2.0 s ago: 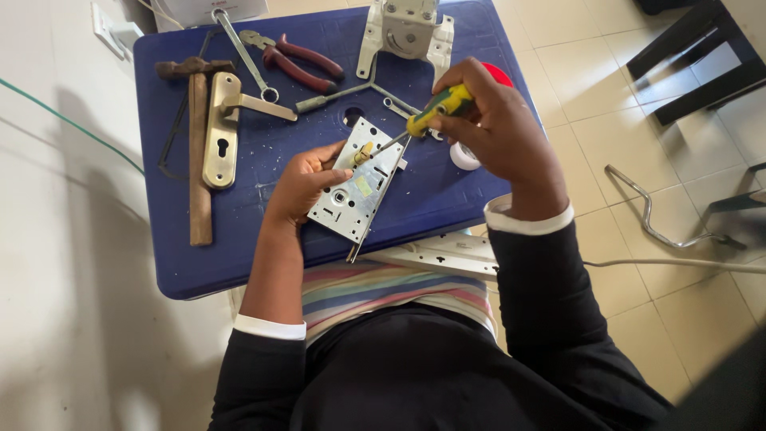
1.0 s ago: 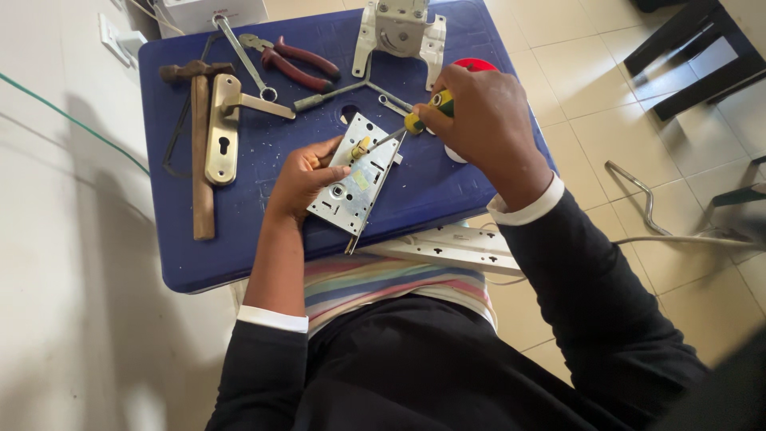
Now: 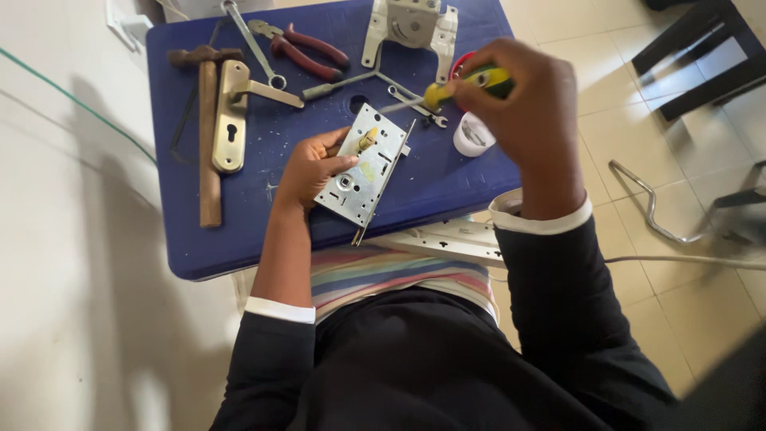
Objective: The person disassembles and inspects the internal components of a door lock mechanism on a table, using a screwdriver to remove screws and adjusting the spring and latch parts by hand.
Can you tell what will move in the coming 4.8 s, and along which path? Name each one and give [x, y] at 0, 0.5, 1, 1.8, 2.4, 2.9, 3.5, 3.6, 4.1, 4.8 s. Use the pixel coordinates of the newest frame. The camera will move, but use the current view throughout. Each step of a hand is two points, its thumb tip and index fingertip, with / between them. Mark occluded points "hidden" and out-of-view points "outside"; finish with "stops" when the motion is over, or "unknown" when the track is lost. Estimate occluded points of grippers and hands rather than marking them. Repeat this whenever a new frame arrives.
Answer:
silver mortise lock body: [361, 166] [363, 156] [366, 153] [364, 156] [367, 155] [367, 154] [367, 149] [365, 148] [361, 141] [360, 141]
green and yellow screwdriver: [445, 92] [528, 74] [535, 108] [473, 117] [469, 120] [468, 119] [436, 133] [433, 137] [424, 132] [422, 135]
left hand: [355, 162]/[360, 129] [352, 146]/[358, 121] [354, 145]/[358, 120] [329, 130]/[348, 124] [329, 131]/[351, 129] [334, 131]/[351, 126] [346, 151]/[350, 124] [344, 151]/[348, 122] [341, 145]/[340, 118] [342, 138]/[341, 115]
right hand: [454, 88]/[470, 72] [541, 93]/[511, 96] [502, 129]/[520, 122] [478, 132]/[495, 119] [475, 136]/[489, 122] [473, 134]/[489, 119] [446, 155]/[455, 116] [442, 160]/[448, 124] [432, 159]/[433, 122] [501, 124]/[499, 114]

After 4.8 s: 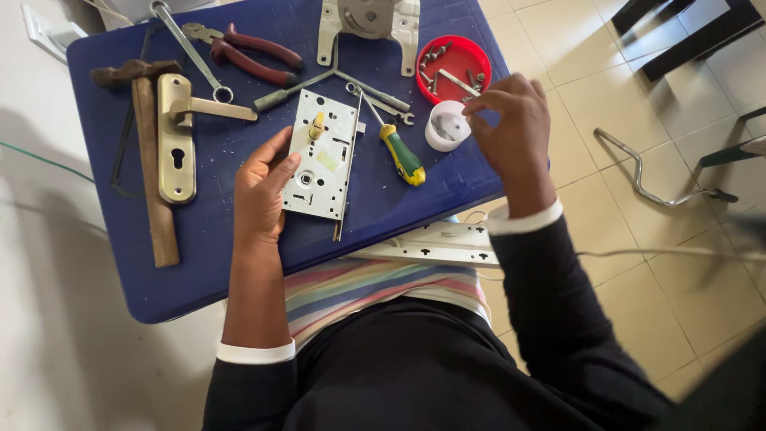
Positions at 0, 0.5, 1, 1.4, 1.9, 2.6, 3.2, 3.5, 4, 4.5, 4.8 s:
silver mortise lock body: [320, 156] [324, 153] [324, 154] [325, 154] [321, 156] [320, 155] [309, 152] stops
small metal screw: hidden hidden hidden hidden [400, 132] [314, 189] [279, 207] [270, 214] stops
left hand: [298, 157]/[295, 129] [303, 157]/[299, 128] [302, 156]/[297, 129] [303, 156]/[300, 128] [299, 159]/[297, 130] [275, 150]/[296, 139] [256, 191]/[275, 167] [284, 227]/[279, 180] [280, 226]/[278, 182] stops
right hand: [472, 123]/[468, 113] [452, 123]/[471, 128] [452, 133]/[450, 133] [445, 121]/[445, 116] [404, 137]/[425, 121] [319, 192]/[326, 185] [285, 208]/[283, 196] [276, 215]/[276, 205] stops

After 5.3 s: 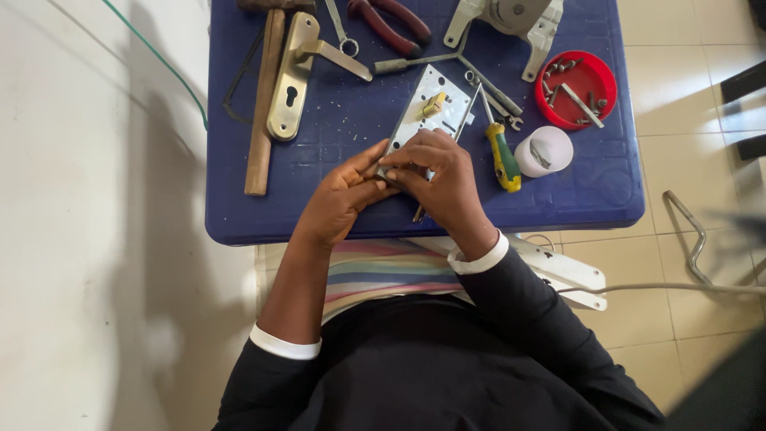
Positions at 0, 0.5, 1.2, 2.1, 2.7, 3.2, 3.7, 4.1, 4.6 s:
silver mortise lock body: [426, 123] [432, 131] [439, 133] [436, 131] [436, 134] [437, 137] [428, 129] [426, 124] [421, 121]
green and yellow screwdriver: [496, 133] [496, 133] [500, 134] [487, 148] [471, 163] [468, 165] [482, 153] [482, 157] [488, 157]
left hand: [384, 179]/[389, 142] [385, 182]/[397, 141] [391, 179]/[404, 142] [394, 175]/[400, 136] [398, 176]/[397, 138] [398, 180]/[399, 140] [381, 161]/[380, 131] [379, 158]/[379, 127] [377, 152]/[378, 125]
right hand: [388, 176]/[387, 161] [513, 149]/[526, 128] [521, 162]/[536, 136] [505, 168]/[523, 140] [493, 187]/[520, 155] [490, 194]/[519, 161] [527, 155]/[549, 128] [531, 155]/[547, 132] [538, 155]/[556, 130]

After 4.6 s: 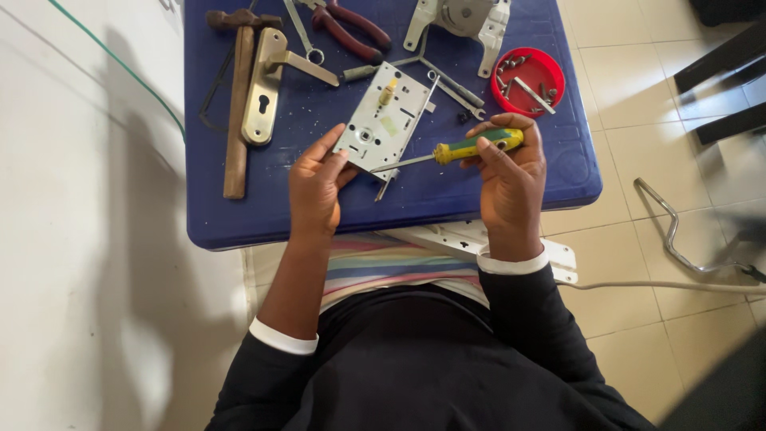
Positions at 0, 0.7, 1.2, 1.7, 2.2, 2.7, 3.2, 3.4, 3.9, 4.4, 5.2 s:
silver mortise lock body: [383, 122] [339, 108] [351, 112] [355, 114] [404, 123] [408, 116] [408, 113] [407, 112] [408, 109] [403, 123] [404, 126]
green and yellow screwdriver: [450, 152] [391, 174] [399, 163] [402, 174] [402, 153] [393, 145] [389, 143] [390, 145] [391, 142] [450, 119] [444, 120]
left hand: [344, 153]/[344, 128] [300, 152]/[294, 124] [313, 152]/[309, 125] [318, 152]/[312, 125] [366, 159]/[364, 133] [371, 166]/[368, 132] [371, 166]/[367, 131] [369, 164]/[367, 131] [368, 164]/[365, 131] [366, 161]/[366, 127] [358, 167]/[355, 121]
right hand: [484, 140]/[499, 117] [378, 187]/[387, 171] [386, 177]/[387, 162] [392, 187]/[393, 177] [379, 158]/[385, 150] [368, 157]/[375, 146] [367, 157]/[372, 145] [368, 154]/[369, 144] [365, 154]/[371, 138] [415, 128]/[441, 118] [463, 132]/[488, 105]

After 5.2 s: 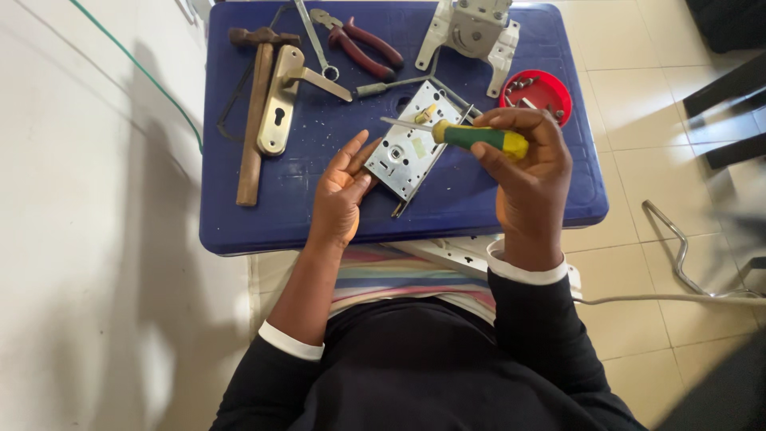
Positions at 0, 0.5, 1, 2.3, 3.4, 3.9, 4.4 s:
green and yellow screwdriver: [456, 135] [444, 154] [440, 158] [436, 158] [440, 162] [441, 164] [428, 166]
right hand: [474, 147]/[499, 122] [453, 165]/[479, 121] [451, 169]/[477, 122] [452, 161]/[459, 121] [450, 178]/[465, 132] [454, 170]/[468, 139] [445, 181]/[441, 151]

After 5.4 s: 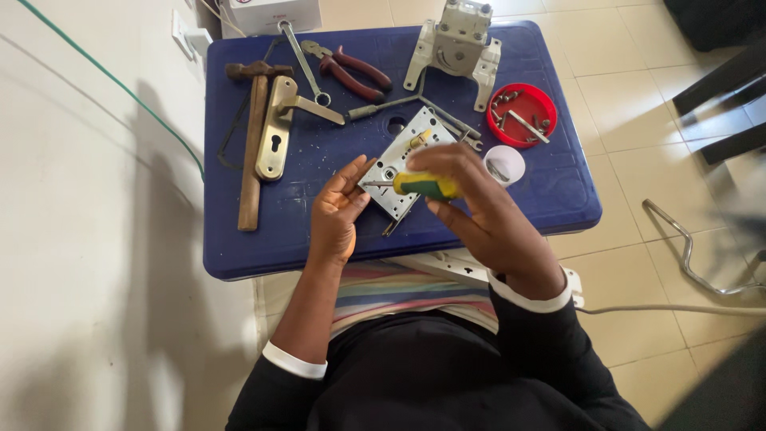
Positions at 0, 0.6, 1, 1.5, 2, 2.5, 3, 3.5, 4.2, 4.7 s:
right hand: [429, 202]/[419, 165] [440, 189]/[445, 141] [435, 205]/[423, 176] [428, 186]/[436, 150] [437, 195]/[438, 159] [428, 191]/[431, 148] [424, 191]/[431, 151] [429, 193]/[432, 150] [433, 179]/[442, 131] [434, 180]/[447, 135]

